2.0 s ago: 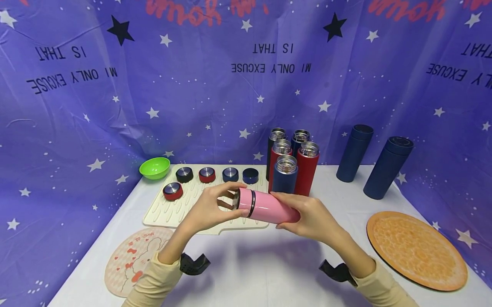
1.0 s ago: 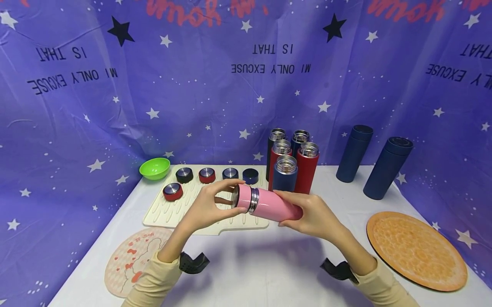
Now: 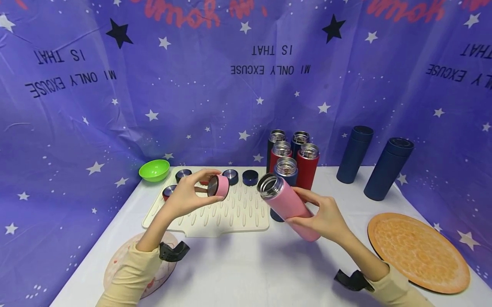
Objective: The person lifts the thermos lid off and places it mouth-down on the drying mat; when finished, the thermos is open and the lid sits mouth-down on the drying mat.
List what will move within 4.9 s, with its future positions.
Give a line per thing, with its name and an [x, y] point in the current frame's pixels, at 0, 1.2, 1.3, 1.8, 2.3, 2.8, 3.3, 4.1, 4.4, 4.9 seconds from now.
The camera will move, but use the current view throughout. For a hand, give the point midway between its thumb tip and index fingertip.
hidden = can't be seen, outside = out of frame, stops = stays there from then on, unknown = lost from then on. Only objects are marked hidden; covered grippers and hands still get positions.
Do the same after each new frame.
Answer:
pink thermos body: [291, 207] [316, 190] [316, 190] [311, 191] stops
pink thermos lid: [218, 186] [200, 189] [200, 188] [200, 190] stops
left hand: [220, 187] [202, 188] [202, 188] [202, 189] [201, 189] [204, 185] [212, 208] [202, 222] stops
right hand: [289, 206] [321, 187] [320, 186] [314, 188] [313, 188] [316, 193] [327, 192] [351, 161] [358, 149] [362, 140]

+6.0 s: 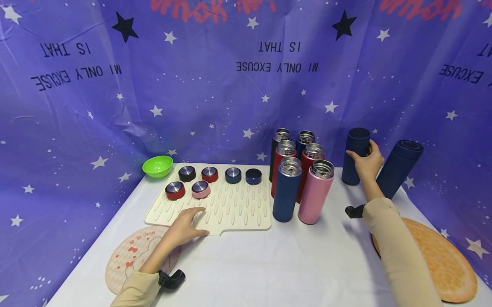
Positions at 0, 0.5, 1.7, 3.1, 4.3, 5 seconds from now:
navy thermos body: [354, 160] [358, 161] [348, 210] [284, 225] [277, 228] [277, 227]
navy thermos lid: [358, 136] [366, 134] [354, 173] [269, 196] [247, 210] [246, 204]
left hand: [204, 221] [204, 221] [204, 221] [235, 203] [251, 213] [252, 206]
right hand: [359, 144] [366, 143] [356, 190] [277, 207] [264, 218] [261, 218]

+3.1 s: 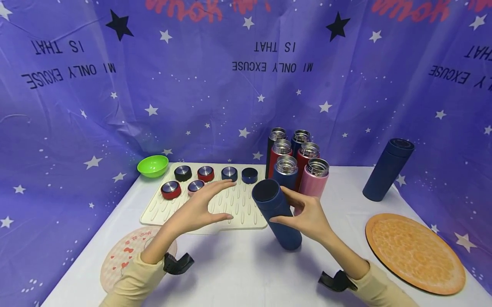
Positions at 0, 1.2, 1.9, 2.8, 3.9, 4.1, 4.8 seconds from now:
navy thermos lid: [267, 194] [245, 207] [244, 201] [245, 205] [249, 206] [251, 212] [251, 204]
left hand: [232, 201] [248, 211] [249, 204] [252, 208] [254, 209] [255, 215] [254, 207]
right hand: [274, 204] [261, 216] [258, 216] [261, 218] [265, 218] stops

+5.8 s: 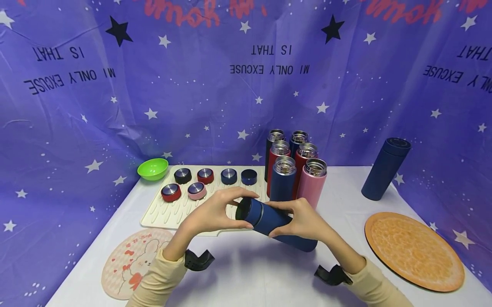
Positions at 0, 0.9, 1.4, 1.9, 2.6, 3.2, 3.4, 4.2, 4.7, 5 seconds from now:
navy thermos body: [285, 227] [286, 225] [286, 224] [280, 218] [292, 221] [321, 211] [335, 203] [359, 170] [345, 156] [338, 155]
navy thermos lid: [248, 211] [249, 210] [248, 208] [242, 199] [232, 193] [220, 191] [217, 190] [223, 191] stops
left hand: [254, 214] [254, 213] [253, 211] [246, 200] [236, 195] [224, 193] [221, 192] [226, 193] stops
right hand: [266, 221] [266, 221] [266, 219] [266, 216] [289, 213] [325, 202] [340, 195] [366, 156] [352, 142] [343, 141]

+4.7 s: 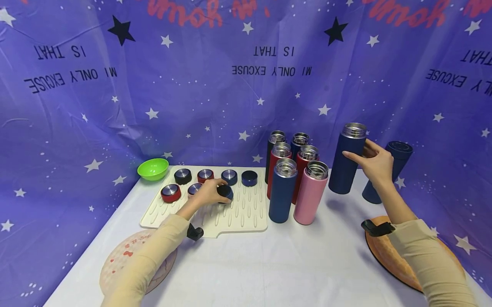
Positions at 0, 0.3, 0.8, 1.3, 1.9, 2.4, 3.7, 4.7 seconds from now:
navy thermos body: [347, 159] [339, 157] [332, 158] stops
navy thermos body: [392, 170] [392, 170] [392, 170] [392, 170] [392, 170] [392, 170] [392, 170] [382, 176]
left hand: [227, 193] [228, 193] [228, 194] [227, 193] [221, 196] [215, 207] [204, 219] [204, 219]
right hand: [354, 144] [345, 143] [336, 147] [332, 149] [340, 150] [354, 152] [406, 161] [392, 163]

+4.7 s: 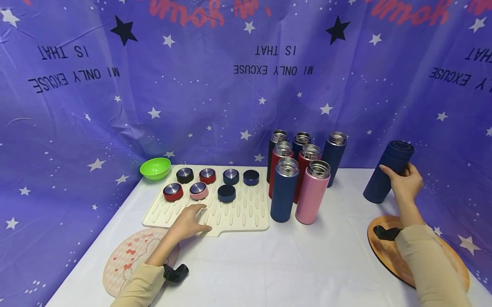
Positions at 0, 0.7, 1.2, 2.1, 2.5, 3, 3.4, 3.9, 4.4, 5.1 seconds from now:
navy thermos body: [384, 176] [386, 176] [387, 179] [356, 206] [329, 216] [303, 219] [283, 215] [273, 220] [279, 227] [277, 227]
navy thermos lid with ring marking: [400, 149] [398, 147] [399, 144] [358, 167] [325, 181] [289, 194] [261, 204] [249, 209] [245, 214] [244, 209]
right hand: [395, 162] [392, 161] [393, 163] [360, 190] [328, 202] [297, 210] [275, 215] [262, 221] stops

